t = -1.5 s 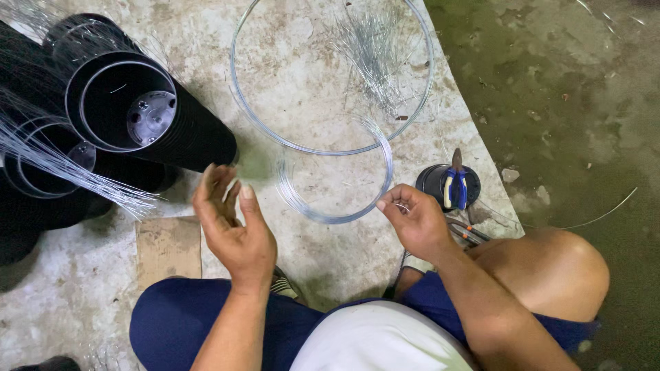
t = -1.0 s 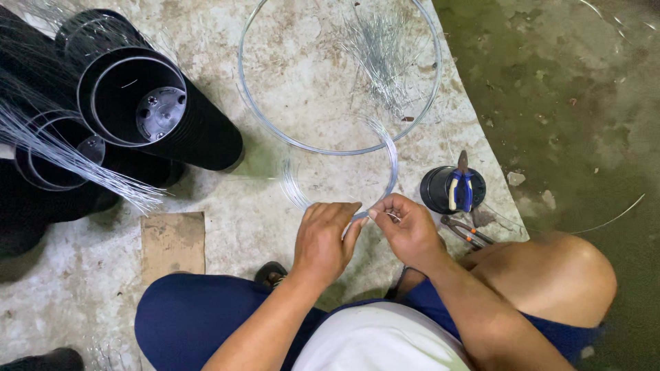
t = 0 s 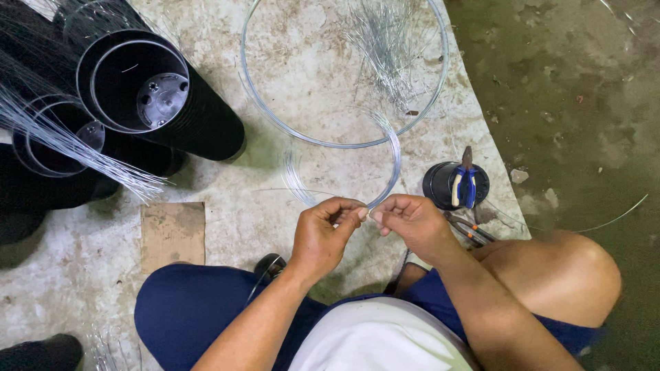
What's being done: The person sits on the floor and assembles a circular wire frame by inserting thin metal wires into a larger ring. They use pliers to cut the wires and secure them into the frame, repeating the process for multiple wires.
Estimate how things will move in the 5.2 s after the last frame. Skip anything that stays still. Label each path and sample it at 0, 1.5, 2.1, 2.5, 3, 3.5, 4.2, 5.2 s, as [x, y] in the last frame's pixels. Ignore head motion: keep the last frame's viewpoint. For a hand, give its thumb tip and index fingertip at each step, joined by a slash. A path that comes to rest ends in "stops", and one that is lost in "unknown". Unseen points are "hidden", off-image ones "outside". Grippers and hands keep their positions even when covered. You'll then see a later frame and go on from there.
thin twisted metal wires: [367, 212] [373, 220] [371, 226] [365, 230] [369, 223] [369, 223] [364, 223] [360, 217]
left hand: [364, 213]/[365, 212] [371, 223]/[366, 238] [366, 230]/[361, 237] [365, 226]/[359, 242] [364, 229]/[363, 227] [364, 227]/[362, 237] [361, 232]/[363, 210] [356, 226]/[359, 226]
right hand: [378, 216]/[374, 218] [386, 235]/[383, 219] [378, 231]/[374, 231] [380, 244]/[374, 232] [380, 227]/[377, 230] [378, 233]/[378, 227] [376, 230]/[376, 221] [374, 215]/[368, 215]

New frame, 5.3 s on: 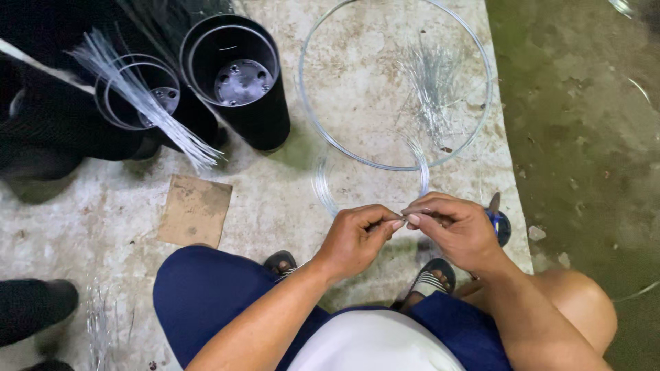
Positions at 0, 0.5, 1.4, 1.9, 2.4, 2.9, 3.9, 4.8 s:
thin twisted metal wires: [402, 217] [389, 214] [349, 186] [350, 188] [353, 181] [389, 187] [401, 192] [394, 193]
single thin metal wire: hidden hidden [200, 142] [263, 149] [370, 189] hidden hidden hidden
left hand: [399, 225]/[401, 225] [375, 223]/[378, 222] [346, 197]/[352, 188] [345, 196]/[346, 186] [353, 187]/[352, 179] [389, 191]/[390, 187] [397, 196]/[398, 187] [389, 201]/[390, 195]
right hand: [416, 220]/[408, 217] [405, 204]/[395, 199] [236, 168]/[237, 167] [313, 183]/[311, 180] [404, 200]/[399, 196] [413, 188]/[409, 187] [416, 182]/[412, 180] [427, 181]/[416, 185]

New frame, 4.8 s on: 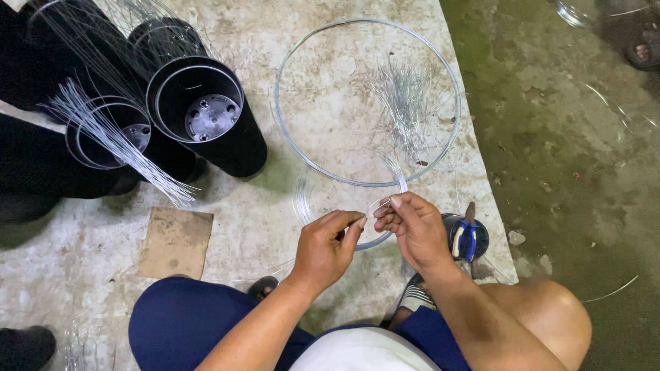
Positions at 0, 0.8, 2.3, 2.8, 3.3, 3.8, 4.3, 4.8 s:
thin twisted metal wires: [367, 215] [363, 221] [366, 226] [364, 222] [362, 229] [372, 243] [362, 228] [365, 225]
left hand: [361, 225]/[362, 218] [362, 226]/[362, 221] [361, 233]/[363, 231] [357, 225]/[361, 225] [360, 232]/[360, 230] [367, 257]/[372, 252] [358, 229]/[360, 227] [360, 228]/[361, 224]
right hand: [398, 201]/[388, 205] [384, 214]/[379, 212] [382, 223]/[380, 220] [373, 231]/[373, 223] [375, 243]/[368, 232] [383, 241]/[379, 243] [372, 236]/[369, 233] [374, 234]/[372, 227]

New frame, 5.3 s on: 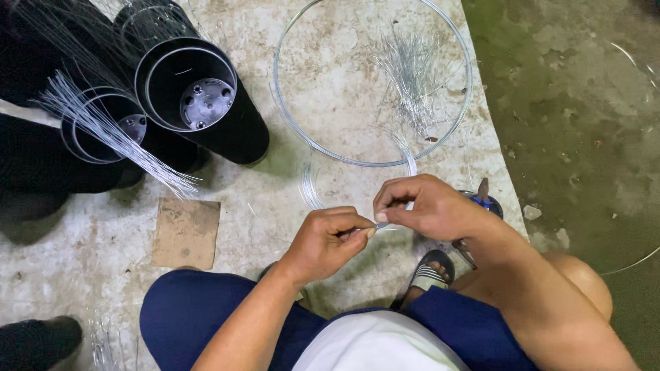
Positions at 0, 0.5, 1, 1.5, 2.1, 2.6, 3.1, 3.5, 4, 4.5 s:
thin twisted metal wires: [374, 227] [366, 210] [365, 207] [363, 209] [368, 221] [369, 216] [368, 218] [370, 224] [375, 235] [372, 225]
left hand: [369, 234]/[373, 228] [361, 214]/[364, 206] [359, 212]/[362, 203] [357, 213]/[360, 204] [362, 229]/[364, 225] [363, 223]/[365, 221] [363, 224]/[363, 227] [367, 231]/[366, 228] [371, 243]/[367, 239] [369, 227]/[368, 234]
right hand: [383, 218]/[381, 217] [375, 213]/[367, 213] [375, 212]/[372, 214] [370, 221]/[373, 213] [379, 221]/[380, 219] [392, 223]/[385, 205] [376, 221]/[381, 212] [378, 230]/[380, 220] [381, 241]/[382, 244] [378, 233]/[384, 222]

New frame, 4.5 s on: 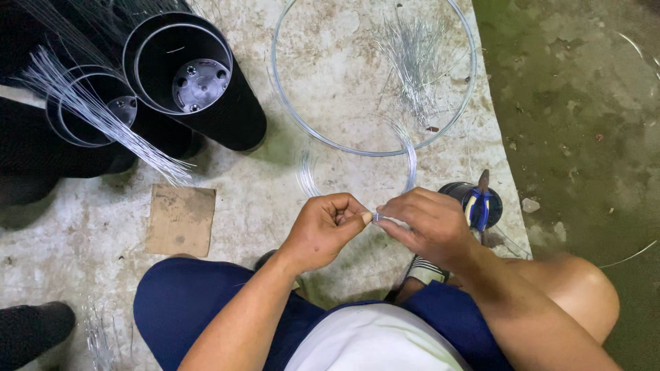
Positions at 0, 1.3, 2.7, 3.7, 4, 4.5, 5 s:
thin twisted metal wires: [372, 215] [382, 231] [394, 196] [388, 172] [385, 171] [376, 159] [355, 151]
blue and cream handled pliers: [478, 200] [478, 200] [478, 200] [481, 184] [477, 187] [442, 169] [373, 200]
left hand: [369, 218]/[368, 225] [378, 240]/[374, 235] [369, 201]/[366, 187] [384, 199]/[382, 194] [373, 198]/[372, 192] [357, 186]/[356, 181] [336, 180]/[335, 176]
right hand: [379, 224]/[385, 212] [391, 230]/[389, 234] [398, 202]/[397, 200] [461, 190]/[497, 182] [460, 204]/[492, 193] [441, 179]/[458, 174] [375, 217]/[376, 208]

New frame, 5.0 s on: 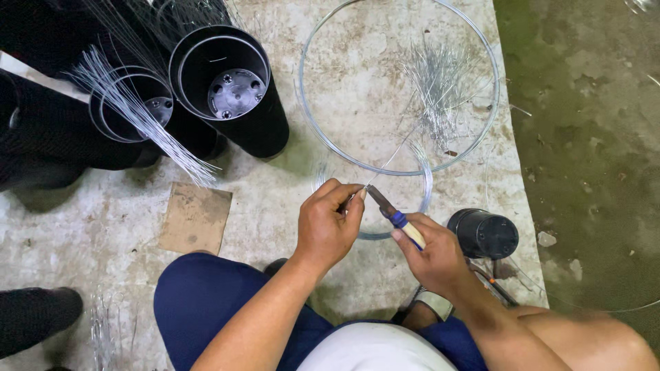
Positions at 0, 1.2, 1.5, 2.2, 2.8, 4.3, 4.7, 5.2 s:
thin twisted metal wires: [384, 168] [389, 166] [385, 172] [383, 173] [384, 172] [392, 174] [393, 175] [400, 165]
left hand: [362, 195]/[361, 191] [362, 200]/[365, 206] [364, 199]/[368, 206] [359, 196]/[366, 205] [359, 196]/[365, 205] [363, 204]/[369, 214] [363, 203]/[369, 213] [369, 204]/[386, 204]

